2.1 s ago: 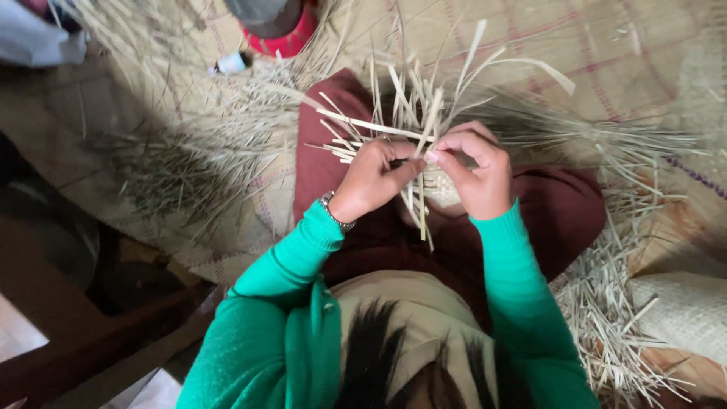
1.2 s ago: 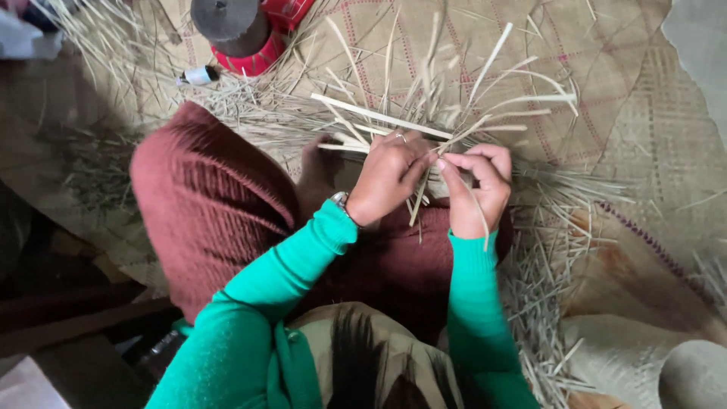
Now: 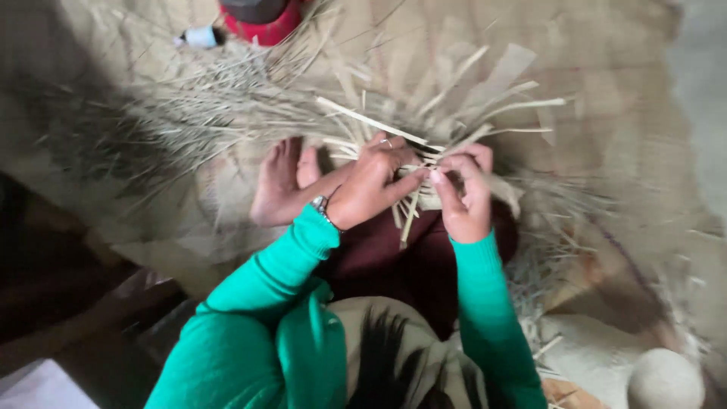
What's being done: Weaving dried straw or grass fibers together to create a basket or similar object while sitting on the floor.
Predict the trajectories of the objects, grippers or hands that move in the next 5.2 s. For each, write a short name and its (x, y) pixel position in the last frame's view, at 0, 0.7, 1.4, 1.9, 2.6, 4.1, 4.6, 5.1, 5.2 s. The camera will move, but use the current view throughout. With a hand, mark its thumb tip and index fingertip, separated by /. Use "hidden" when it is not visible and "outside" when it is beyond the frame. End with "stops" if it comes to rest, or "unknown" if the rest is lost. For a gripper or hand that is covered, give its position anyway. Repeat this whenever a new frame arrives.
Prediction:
partly woven straw basket: (433, 170) (437, 185) (422, 182) (420, 178) (427, 165) (425, 170) (433, 184) (441, 197) (442, 196)
left hand: (425, 177)/(419, 174) (410, 186)/(411, 184) (414, 197)/(417, 200) (408, 196)/(405, 200) (409, 195)/(417, 181) (329, 134)/(316, 119) (400, 184)/(402, 186) (416, 194)/(415, 194) (417, 195)/(416, 195)
right hand: (434, 172)/(440, 176) (494, 192)/(489, 178) (424, 198)/(430, 196) (417, 197)/(416, 196) (423, 188)/(416, 176) (425, 188)/(423, 171) (441, 193)/(440, 184) (530, 222)/(521, 227) (537, 228)/(518, 221)

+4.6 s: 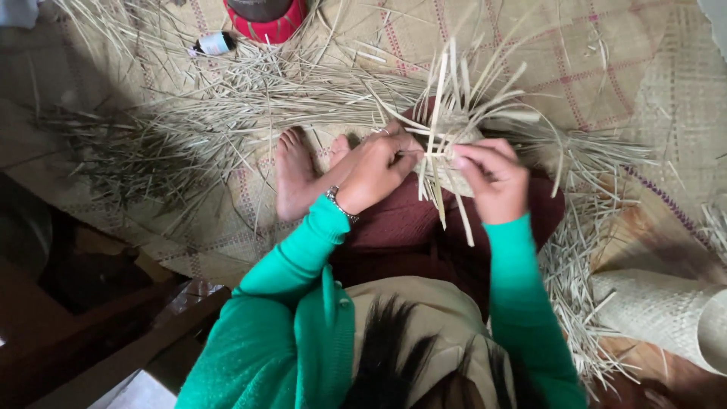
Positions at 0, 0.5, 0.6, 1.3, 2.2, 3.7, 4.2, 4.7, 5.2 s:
partly woven straw basket: (450, 150) (461, 159) (461, 158) (468, 152) (458, 152) stops
left hand: (417, 158)/(420, 160) (435, 162)/(434, 163) (437, 163)/(436, 163) (437, 168)/(441, 173) (438, 173)/(437, 176) (427, 172)/(430, 179) (436, 169)/(436, 171) (443, 169)/(438, 174) (449, 171)/(443, 179)
right hand: (459, 158)/(457, 148) (556, 162)/(548, 170) (565, 167)/(544, 165) (448, 177)/(445, 172) (452, 168)/(456, 168) (436, 185)/(432, 176) (449, 175)/(440, 169) (454, 161)/(457, 161) (458, 166)/(467, 159)

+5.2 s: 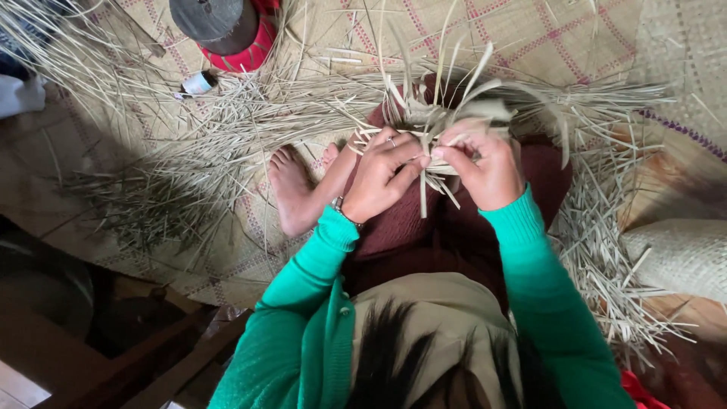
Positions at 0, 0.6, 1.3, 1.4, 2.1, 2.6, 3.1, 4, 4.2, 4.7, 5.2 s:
partly woven straw basket: (438, 140) (436, 133) (435, 134) (435, 137) (440, 139) (431, 139) (430, 141) (423, 137) (419, 135) (420, 141) (423, 140)
left hand: (427, 159)/(424, 168) (425, 152)/(426, 160) (429, 161)/(423, 162) (428, 163)/(421, 163) (416, 160)/(422, 160) (419, 154)/(414, 163) (420, 167)/(416, 175) (420, 160)/(418, 159) (426, 154)/(421, 150) (418, 155)/(411, 145) (418, 150)/(412, 154)
right hand: (438, 152)/(445, 143) (438, 156)/(428, 156) (429, 140)/(425, 140) (428, 141)/(428, 142) (424, 177)/(417, 172) (434, 172)/(432, 169) (433, 160)/(437, 153) (422, 153)/(418, 147) (421, 147)/(414, 141) (433, 150)/(423, 152) (428, 150)/(427, 149)

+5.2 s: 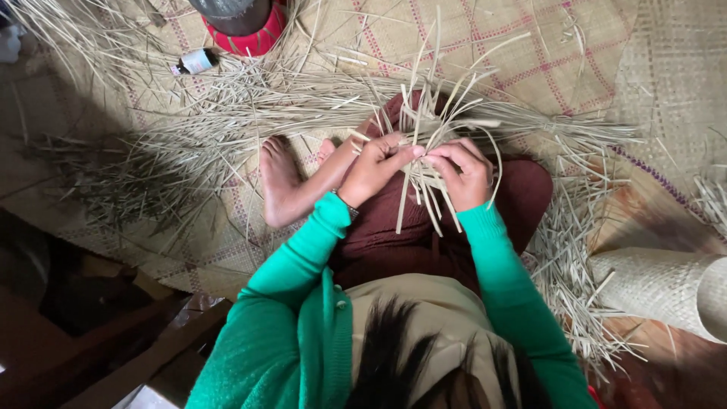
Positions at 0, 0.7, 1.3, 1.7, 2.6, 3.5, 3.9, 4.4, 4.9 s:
partly woven straw basket: (427, 145) (424, 148) (426, 146) (435, 147) (443, 142) (440, 171) (436, 167) (434, 171) (430, 163)
left hand: (422, 154)/(416, 157) (380, 145)/(378, 156) (397, 161)/(395, 161) (395, 159)/(399, 161) (420, 169)/(426, 171) (413, 181)/(416, 190) (410, 185)/(419, 181) (409, 180)/(415, 182) (412, 176)/(413, 178)
right hand: (431, 156)/(430, 155) (421, 159)/(432, 160) (420, 161)/(429, 161) (406, 183)/(414, 182) (431, 171)/(431, 168) (437, 178)/(436, 174) (434, 171)/(436, 169) (442, 172)/(446, 172) (429, 181)/(428, 171)

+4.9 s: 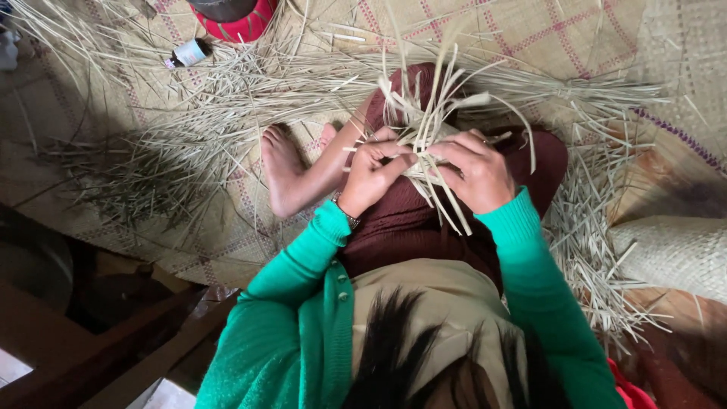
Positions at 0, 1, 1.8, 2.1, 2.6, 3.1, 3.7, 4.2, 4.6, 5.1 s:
partly woven straw basket: (432, 145) (442, 149) (438, 149) (435, 150) (436, 151) (430, 148) (434, 146) (436, 153) (431, 153) (440, 161)
left hand: (414, 160)/(415, 162) (415, 163)/(421, 163) (419, 163)/(419, 165) (426, 167)/(423, 167) (424, 162)/(422, 163) (429, 175)/(420, 174) (414, 160)/(417, 155) (422, 163)/(418, 165) stops
right hand: (432, 164)/(430, 154) (424, 177)/(420, 167) (432, 152)/(430, 151) (425, 141)/(427, 138) (434, 155)/(432, 148) (433, 152)/(425, 156) (425, 170)/(419, 164) (436, 156)/(432, 156) (424, 153)/(432, 147) (439, 157)/(438, 150)

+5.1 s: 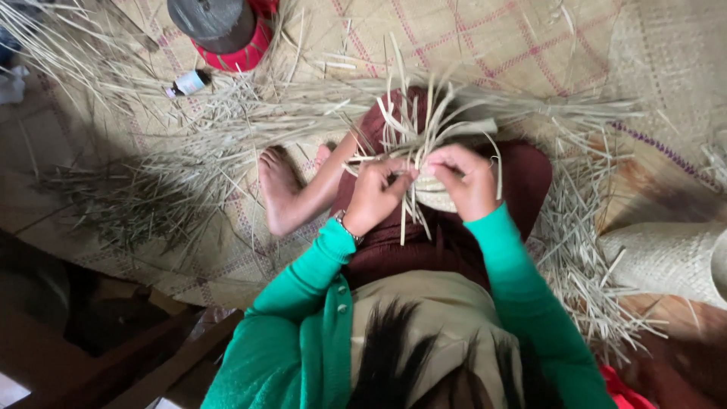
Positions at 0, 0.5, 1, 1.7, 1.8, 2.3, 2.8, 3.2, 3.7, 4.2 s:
partly woven straw basket: (429, 174) (429, 171) (425, 165) (414, 158) (416, 157) (428, 172) (428, 173) (421, 170) (416, 170) (421, 182)
left hand: (410, 176)/(415, 175) (417, 174)/(416, 169) (418, 170)/(413, 170) (419, 169)/(405, 151) (417, 174)/(410, 157) (411, 172)/(413, 168) (420, 162)/(410, 164) (336, 166)/(335, 154) (405, 183)/(395, 180) (413, 191)/(407, 193)
right hand: (428, 170)/(427, 164) (427, 163)/(427, 162) (427, 165)/(424, 169) (428, 164)/(418, 159) (420, 167)/(418, 157) (429, 170)/(428, 170) (422, 174)/(425, 168) (413, 182)/(415, 175) (408, 192)/(409, 186) (426, 196)/(429, 188)

